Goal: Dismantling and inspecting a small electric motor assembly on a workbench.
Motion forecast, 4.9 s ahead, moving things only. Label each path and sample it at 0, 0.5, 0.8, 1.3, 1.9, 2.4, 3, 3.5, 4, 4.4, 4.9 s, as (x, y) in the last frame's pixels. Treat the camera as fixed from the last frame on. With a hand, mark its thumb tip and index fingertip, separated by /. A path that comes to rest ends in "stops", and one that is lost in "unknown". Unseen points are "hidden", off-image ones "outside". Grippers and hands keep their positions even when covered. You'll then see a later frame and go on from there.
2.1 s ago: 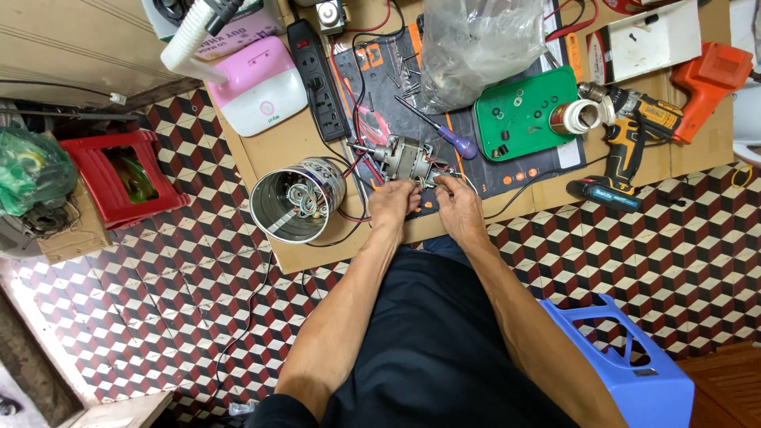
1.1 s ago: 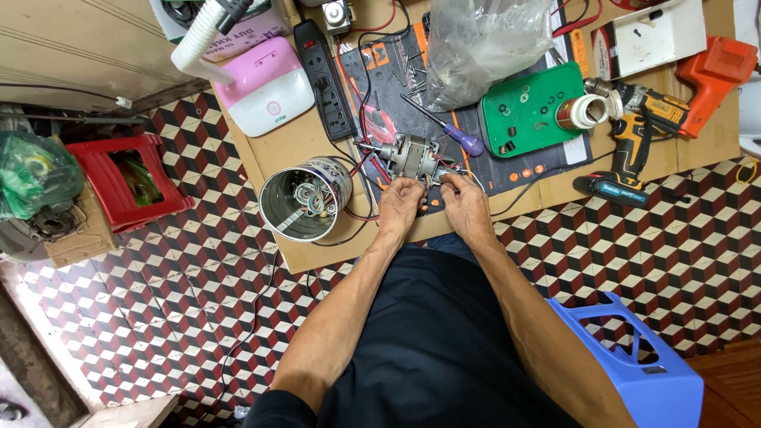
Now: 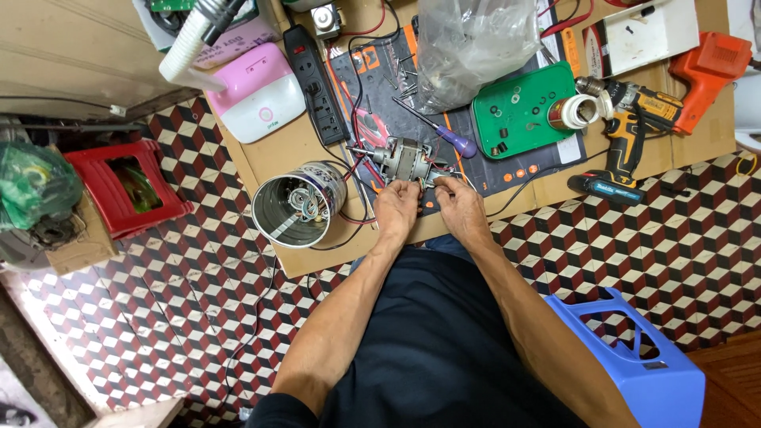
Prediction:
small electric motor assembly: (407, 160) (411, 161) (412, 158) (418, 157) (422, 162) (419, 160) (423, 167) stops
tin can of metal parts: (296, 206) (296, 206) (296, 206) (296, 206) (296, 206) (296, 206) (296, 206) (296, 206) (296, 206) (311, 213) (310, 226)
left hand: (417, 183)/(420, 190) (419, 182)/(420, 187) (461, 178)/(464, 157) (419, 154)/(418, 145) (442, 146)/(444, 140) (445, 152)/(448, 149) (393, 147)/(411, 144) (283, 198)/(331, 163) (331, 310)/(327, 286) (339, 323)/(340, 303) (276, 294)/(269, 273)
right hand: (438, 189)/(437, 180) (451, 157)/(456, 159) (472, 159)/(467, 161) (461, 142)/(448, 124) (465, 149)/(473, 147) (509, 125)/(504, 138) (462, 185)/(459, 187) (384, 180)/(374, 151) (331, 233)/(344, 198) (328, 231)/(321, 221) (332, 222)/(346, 193)

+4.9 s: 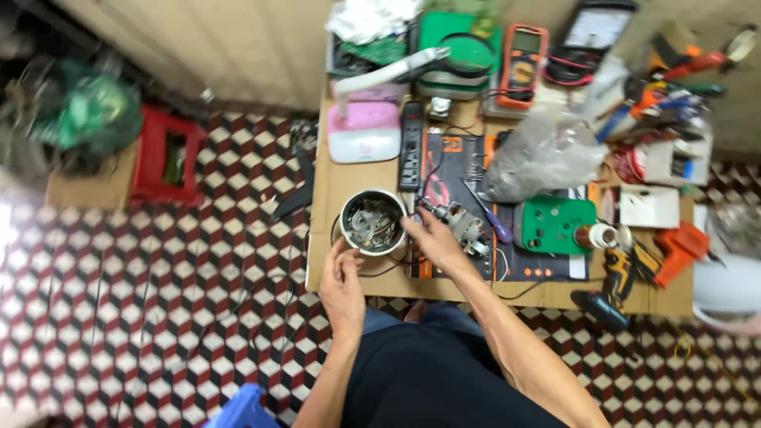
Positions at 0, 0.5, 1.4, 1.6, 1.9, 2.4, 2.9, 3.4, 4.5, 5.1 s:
clear plastic bag of parts: (541, 157) (548, 140) (576, 117) (570, 127) (569, 135) (568, 138) (562, 144) (550, 158) stops
bunch of long screws: (474, 169) (474, 169) (474, 169) (474, 169) hidden hidden hidden hidden (535, 167) (536, 179)
left hand: (350, 255)/(343, 238) (341, 227)/(332, 213) (429, 209)/(422, 198) (469, 173)/(466, 168) (461, 162)/(449, 163) (467, 149)/(459, 150) (468, 146)/(463, 147) (467, 147)/(465, 148) (473, 171)/(470, 166) (487, 147)/(484, 146)
right hand: (406, 222)/(419, 208) (549, 157)/(599, 138) (583, 143)/(605, 118) (510, 147)/(504, 130) (492, 159)/(490, 130) (491, 149)/(488, 140) (483, 148)/(482, 143) (474, 139)/(469, 142) (556, 133)/(534, 136) (558, 154)/(539, 146)

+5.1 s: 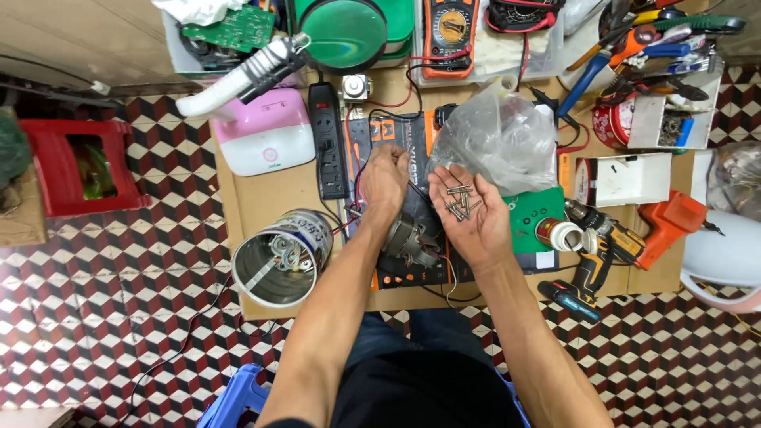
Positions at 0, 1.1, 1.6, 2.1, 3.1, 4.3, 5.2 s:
bunch of long screws: (460, 201) (337, 298) (342, 301) hidden hidden hidden hidden
left hand: (405, 156)/(403, 154) (203, 334)/(196, 317) (281, 289)/(280, 280) (299, 248)/(305, 244) (299, 243)/(306, 240) (305, 244)/(302, 237) (311, 229)/(316, 221)
right hand: (479, 175)/(454, 168) (342, 252)/(331, 268) (351, 267)/(340, 274) (300, 299)/(296, 284) (303, 276)/(311, 283) (296, 275)/(303, 284) (298, 273)/(304, 280)

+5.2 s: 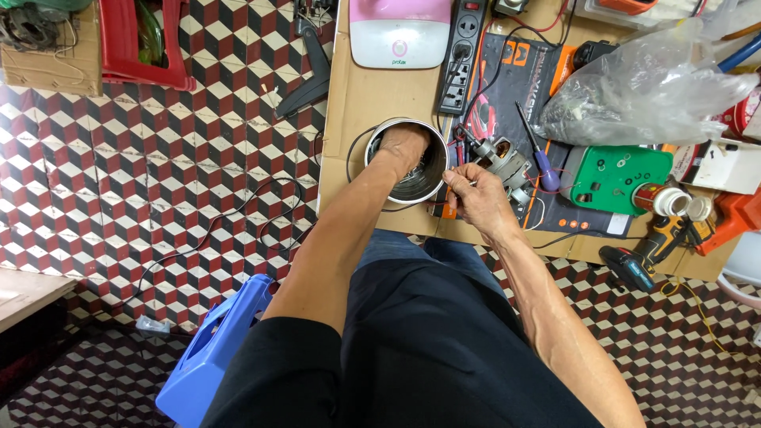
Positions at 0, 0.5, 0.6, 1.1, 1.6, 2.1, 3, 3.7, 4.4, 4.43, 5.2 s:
left hand: (414, 144)/(419, 137) (407, 169)/(409, 159) (406, 166)/(411, 160) (407, 163)/(413, 156) (408, 160)/(409, 159) (404, 158)/(409, 154) (403, 159)/(406, 160) (402, 157)/(405, 155) (408, 170)/(406, 174) (409, 171)/(407, 175) (423, 175)/(413, 175)

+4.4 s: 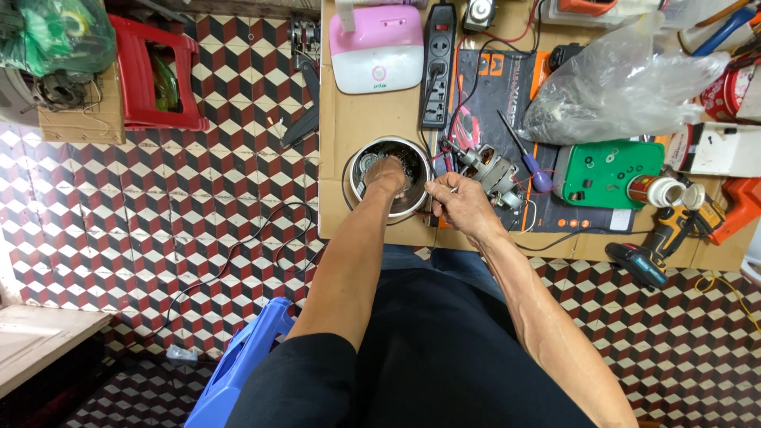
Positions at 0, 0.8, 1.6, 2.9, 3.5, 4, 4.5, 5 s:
bunch of long screws: hidden hidden (445, 201) (446, 190) (440, 185) (430, 186) hidden hidden
single metal bolt: hidden hidden (382, 187) (370, 193) hidden hidden (399, 205) (400, 200)
left hand: (402, 185)/(400, 189) (416, 188)/(406, 188) (385, 195)/(382, 181) (364, 197)/(369, 176) (414, 222)/(414, 208) (430, 217)/(424, 201) (396, 220)/(392, 191) (394, 209)/(382, 180)
right hand: (428, 184)/(430, 192) (434, 191)/(434, 200) (438, 174)/(426, 187) (461, 147)/(424, 168) (465, 139)/(416, 160) (464, 138)/(407, 161) (407, 188)/(420, 212) (411, 197)/(418, 210)

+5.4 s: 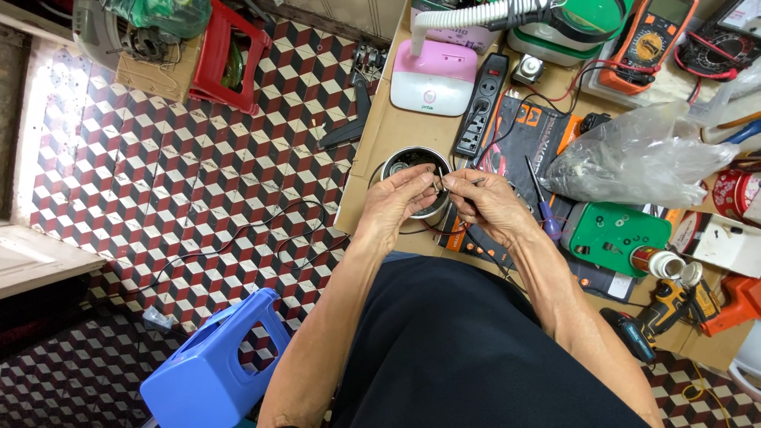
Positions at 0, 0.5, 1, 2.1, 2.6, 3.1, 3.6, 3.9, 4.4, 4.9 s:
single metal bolt: (439, 180) (442, 182) (444, 185) (529, 232) (516, 221) hidden hidden hidden hidden hidden
left hand: (426, 176)/(430, 168) (432, 178)/(435, 169) (435, 182)/(438, 171) (520, 234)/(521, 236) (504, 211)/(501, 212) stops
right hand: (449, 179)/(447, 188) (450, 181)/(448, 190) (453, 182)/(452, 193) (537, 239)/(534, 249) (526, 227)/(520, 234) (527, 220)/(518, 219) stops

